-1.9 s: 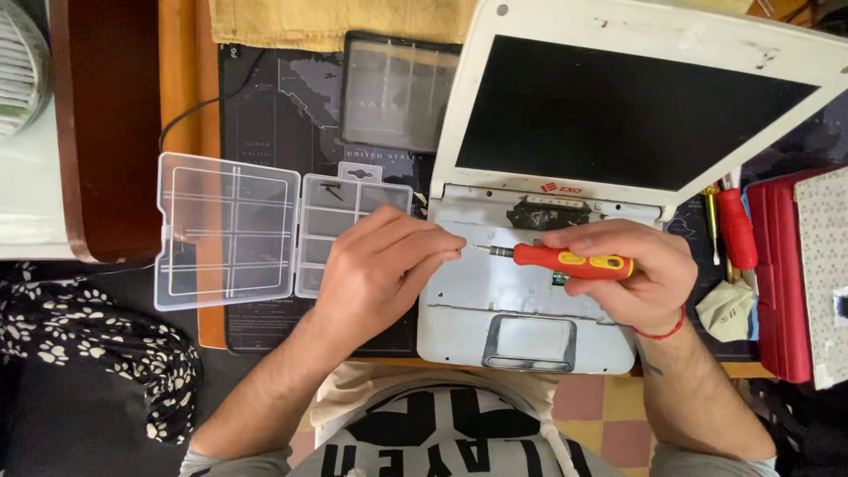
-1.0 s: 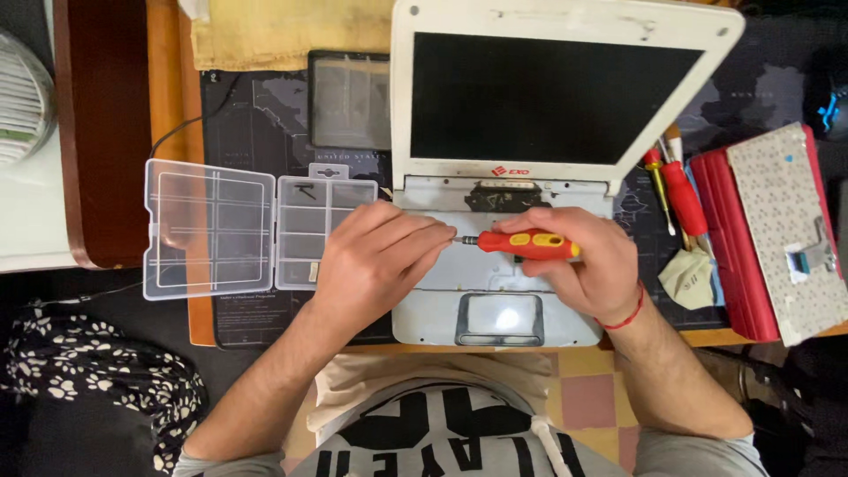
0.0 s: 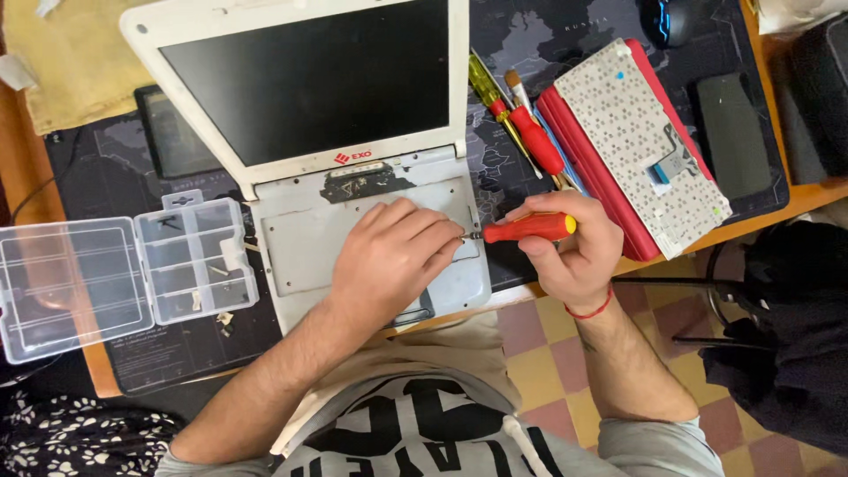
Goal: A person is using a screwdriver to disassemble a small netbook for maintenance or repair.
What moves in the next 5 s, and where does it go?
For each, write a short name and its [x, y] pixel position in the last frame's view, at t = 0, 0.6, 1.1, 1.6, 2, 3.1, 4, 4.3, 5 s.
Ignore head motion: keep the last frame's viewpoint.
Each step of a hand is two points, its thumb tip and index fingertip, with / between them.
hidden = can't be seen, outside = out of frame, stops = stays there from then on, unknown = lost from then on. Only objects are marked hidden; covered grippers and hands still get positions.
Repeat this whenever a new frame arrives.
red and yellow precision screwdriver: [522, 231] [511, 228] [494, 231] [477, 227] [468, 229] [456, 234] [472, 232] [473, 234] [473, 225]
left hand: [455, 231]/[454, 237] [432, 235]/[437, 222] [432, 247]/[433, 231] [433, 251]/[434, 230] [434, 251]/[434, 231] [435, 250]/[434, 236] [437, 254]/[440, 242] stops
right hand: [527, 242]/[537, 203] [508, 232]/[511, 202] [485, 238]/[484, 207] [470, 242]/[455, 189] [467, 245]/[451, 209] [453, 254]/[455, 249] [481, 245]/[477, 236] [490, 249]/[480, 239] [469, 258]/[476, 230]

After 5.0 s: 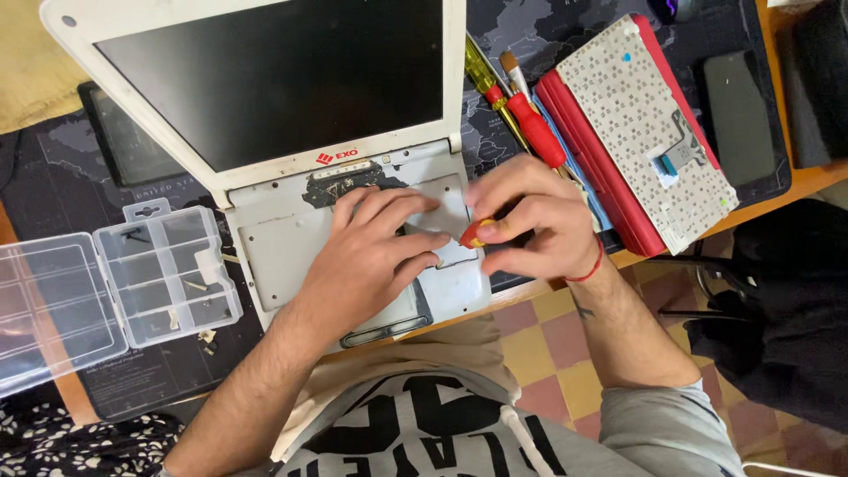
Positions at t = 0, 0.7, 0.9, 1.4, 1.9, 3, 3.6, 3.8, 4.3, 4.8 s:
red and yellow precision screwdriver: [477, 233] [482, 237] [482, 237] [480, 245] [478, 242] [473, 244] [474, 239] [482, 238] [475, 243] [516, 188]
right hand: [474, 269]/[481, 238] [499, 271]/[491, 239] [480, 258]/[488, 242] [516, 269]/[487, 249] [489, 249]/[488, 245] [462, 262]/[473, 255] [468, 252]/[471, 248] [468, 259]/[484, 245] [464, 263]/[471, 257] [510, 206]/[526, 152]

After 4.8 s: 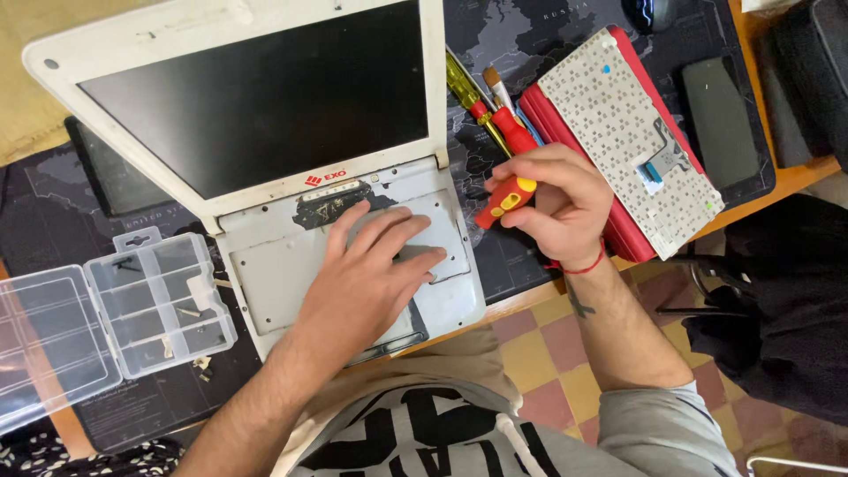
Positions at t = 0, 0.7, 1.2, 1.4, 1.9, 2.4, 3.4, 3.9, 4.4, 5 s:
red and yellow precision screwdriver: [501, 203] [474, 244] [466, 247] [462, 258] [469, 246] [467, 252] [460, 260] [517, 214] [507, 194] [255, 286]
left hand: [430, 274]/[432, 263] [429, 272]/[431, 266] [429, 272]/[433, 266] [430, 272]/[435, 266] [430, 277]/[436, 265] [431, 275]/[433, 266] [430, 276]/[432, 266] [439, 285]/[444, 262] [404, 266]/[396, 268] [179, 375]/[175, 357]
right hand: [495, 222]/[509, 168] [469, 265]/[466, 231] [460, 267]/[457, 240] [458, 277]/[453, 257] [466, 273]/[476, 246] [461, 277]/[472, 259] [453, 275]/[460, 273] [507, 233]/[548, 182] [506, 210]/[541, 156] [257, 309]/[231, 258]

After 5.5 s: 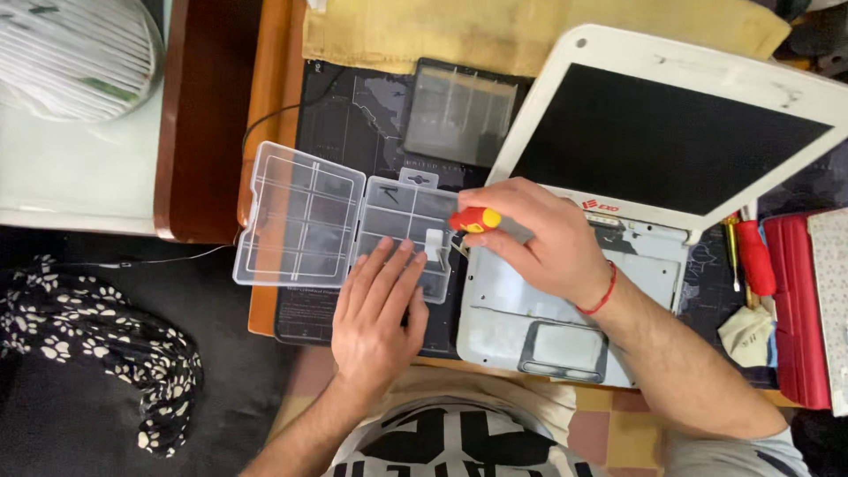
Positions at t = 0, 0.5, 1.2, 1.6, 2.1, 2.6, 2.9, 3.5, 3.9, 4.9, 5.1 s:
red and yellow precision screwdriver: [472, 221] [461, 223] [466, 219] [479, 215] [585, 236] [748, 270] [777, 268] [767, 271] [779, 273] [749, 303] [763, 300]
left hand: [414, 283]/[425, 255] [417, 283]/[425, 253] [422, 283]/[426, 253] [420, 282]/[425, 254] [418, 294]/[432, 277] [629, 294]/[639, 273] [662, 283]/[674, 280] [658, 279]/[662, 277] [657, 276]/[657, 279] [651, 271]/[651, 269] [658, 271]/[661, 269]
right hand: [467, 233]/[463, 200] [455, 242]/[448, 195] [458, 234]/[451, 186] [472, 229]/[471, 178] [576, 251]/[585, 193] [749, 281]/[763, 228] [780, 280]/[796, 224] [766, 284]/[778, 231] [788, 288]/[794, 233] [724, 315]/[755, 292] [724, 315]/[771, 287]

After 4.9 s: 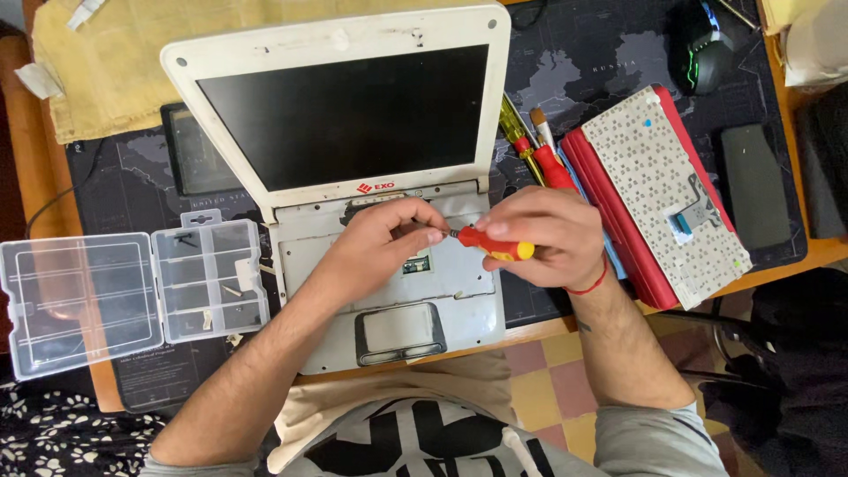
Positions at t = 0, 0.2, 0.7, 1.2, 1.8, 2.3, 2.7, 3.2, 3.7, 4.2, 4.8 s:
red and yellow precision screwdriver: [490, 242] [502, 236] [506, 219] [505, 190] [495, 200] [494, 202] [484, 208] [492, 202] [489, 212] [490, 218] [496, 208]
left hand: [438, 235]/[444, 231] [441, 233]/[447, 230] [447, 233]/[456, 221] [441, 237]/[449, 232] [449, 259]/[451, 237] [447, 259]/[450, 239] [447, 252]/[448, 236] [398, 203]/[421, 178] [421, 215]/[435, 200] [438, 297]/[439, 283] [344, 332]/[342, 312]
right hand: [479, 261]/[485, 232] [478, 261]/[500, 221] [491, 249]/[500, 198] [493, 190]/[495, 164] [477, 207]/[477, 178] [503, 201]/[481, 181] [478, 231]/[475, 191] [490, 209]/[492, 190] [485, 228]/[501, 205] [514, 229]/[510, 209] [498, 223]/[521, 197]

